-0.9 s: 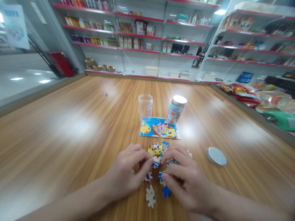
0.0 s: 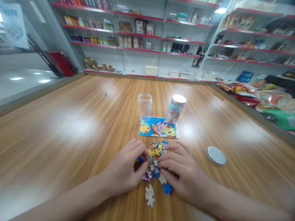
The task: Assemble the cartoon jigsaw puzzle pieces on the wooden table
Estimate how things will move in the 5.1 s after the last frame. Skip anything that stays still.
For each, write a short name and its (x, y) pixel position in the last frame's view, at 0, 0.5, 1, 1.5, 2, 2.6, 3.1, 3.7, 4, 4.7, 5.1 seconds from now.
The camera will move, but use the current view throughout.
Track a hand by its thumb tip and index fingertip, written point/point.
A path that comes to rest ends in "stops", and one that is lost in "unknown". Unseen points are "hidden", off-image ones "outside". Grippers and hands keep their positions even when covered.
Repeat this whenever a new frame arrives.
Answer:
left hand: (146, 160)/(146, 162) (148, 167)/(153, 166) (151, 170)/(152, 169) (149, 165)/(147, 167) (138, 153)/(142, 153) (151, 169)/(154, 173) (147, 161)/(150, 164) (151, 176)/(150, 184) (150, 169)/(147, 176) (149, 171)/(153, 179) (147, 169)/(153, 176)
right hand: (163, 168)/(160, 170) (165, 163)/(159, 164) (163, 171)/(158, 171) (167, 165)/(162, 167) (169, 174)/(164, 172) (164, 173)/(162, 174) (166, 170)/(165, 172) (164, 175)/(162, 177) (166, 174)/(163, 178) (164, 178)/(159, 172) (167, 176)/(162, 166)

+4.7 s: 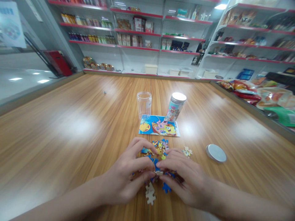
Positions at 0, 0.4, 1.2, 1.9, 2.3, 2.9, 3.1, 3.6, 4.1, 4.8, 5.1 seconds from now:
pile of colorful jigsaw pieces: (158, 158) (158, 160) (159, 160) (161, 162) (162, 161) (163, 164) (163, 163) (161, 167) stops
left hand: (149, 169)/(153, 177) (147, 167)/(153, 174) (145, 162)/(149, 164) (153, 178)/(159, 174) (152, 179)/(164, 170) (152, 175)/(157, 176) (152, 174)/(162, 166) (156, 178)/(162, 155) (155, 172)/(158, 153) (155, 177)/(160, 154) (155, 175)/(160, 154)
right hand: (164, 176)/(159, 171) (167, 174)/(162, 164) (175, 162)/(171, 155) (169, 163)/(162, 155) (169, 159)/(162, 155) (178, 155)/(169, 151) (172, 157)/(166, 153) (168, 160)/(163, 158) (167, 159)/(163, 146) (170, 156)/(163, 148) (173, 154)/(163, 149)

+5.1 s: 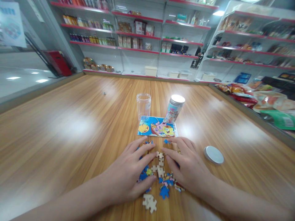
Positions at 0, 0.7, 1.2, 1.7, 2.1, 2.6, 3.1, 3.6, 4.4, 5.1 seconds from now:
left hand: (153, 176)/(159, 156) (151, 174)/(156, 168) (150, 170)/(152, 170) (151, 166)/(153, 170) (149, 169)/(156, 165) (148, 166)/(158, 157) (148, 166)/(159, 164) (147, 167)/(160, 164) (151, 201)/(166, 190) (150, 183)/(159, 180)
right hand: (171, 155)/(162, 151) (168, 154)/(163, 151) (166, 160)/(159, 158) (167, 156)/(164, 157) (164, 168)/(158, 164) (163, 168)/(163, 163) (166, 168)/(161, 168) (165, 162)/(163, 165) (175, 168)/(173, 172) (171, 185)/(169, 182)

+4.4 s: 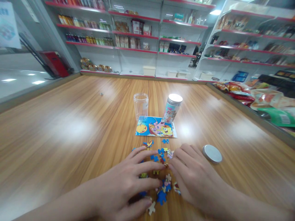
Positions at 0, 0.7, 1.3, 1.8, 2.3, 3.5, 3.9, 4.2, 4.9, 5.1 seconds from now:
beige-backed jigsaw piece: (152, 207) (152, 207) (152, 207) (152, 207) (152, 207) (152, 207) (155, 217) (156, 216) (159, 218) (159, 218)
left hand: (149, 202)/(165, 190) (149, 184)/(157, 180) (151, 186)/(155, 182) (153, 185)/(155, 182) (148, 186)/(151, 187) (146, 207)/(153, 201) (150, 211)/(152, 208) (149, 213)/(153, 207) (139, 199)/(151, 207) (135, 202)/(149, 208)
right hand: (173, 168)/(172, 172) (169, 185)/(167, 182) (166, 181)/(167, 182) (174, 189)/(169, 185) (172, 178)/(169, 179) (165, 182)/(162, 182) outside/(161, 208) (160, 219)/(168, 212) (169, 205)/(167, 210) (177, 166)/(168, 165)

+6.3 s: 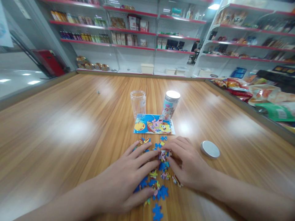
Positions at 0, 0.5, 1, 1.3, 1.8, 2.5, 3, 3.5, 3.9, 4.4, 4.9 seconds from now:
left hand: (152, 193)/(163, 165) (152, 192)/(162, 162) (152, 189)/(162, 161) (152, 189)/(162, 162) (151, 188)/(161, 165) (150, 188)/(161, 165) (150, 187)/(160, 168) (150, 186)/(161, 163) (152, 192)/(165, 160) unknown
right hand: (171, 157)/(163, 153) (170, 156)/(164, 153) (171, 151)/(166, 150) (177, 147)/(173, 148) (180, 167)/(179, 167) (178, 156)/(176, 158) (178, 142)/(175, 145) (187, 145)/(181, 148) (185, 157)/(187, 156) (185, 165)/(185, 161) (182, 142)/(182, 147)

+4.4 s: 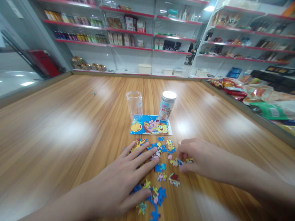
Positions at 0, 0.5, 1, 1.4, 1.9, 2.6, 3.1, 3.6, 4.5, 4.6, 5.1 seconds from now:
right hand: (182, 165)/(182, 162) (179, 142)/(179, 147) (179, 164)/(181, 163) (184, 153)/(182, 154) (176, 153)/(179, 156) (186, 152)/(184, 154) (181, 167)/(181, 168) (181, 160)/(184, 163) (180, 172)/(178, 172) (179, 176)/(175, 175) (174, 174)/(175, 172)

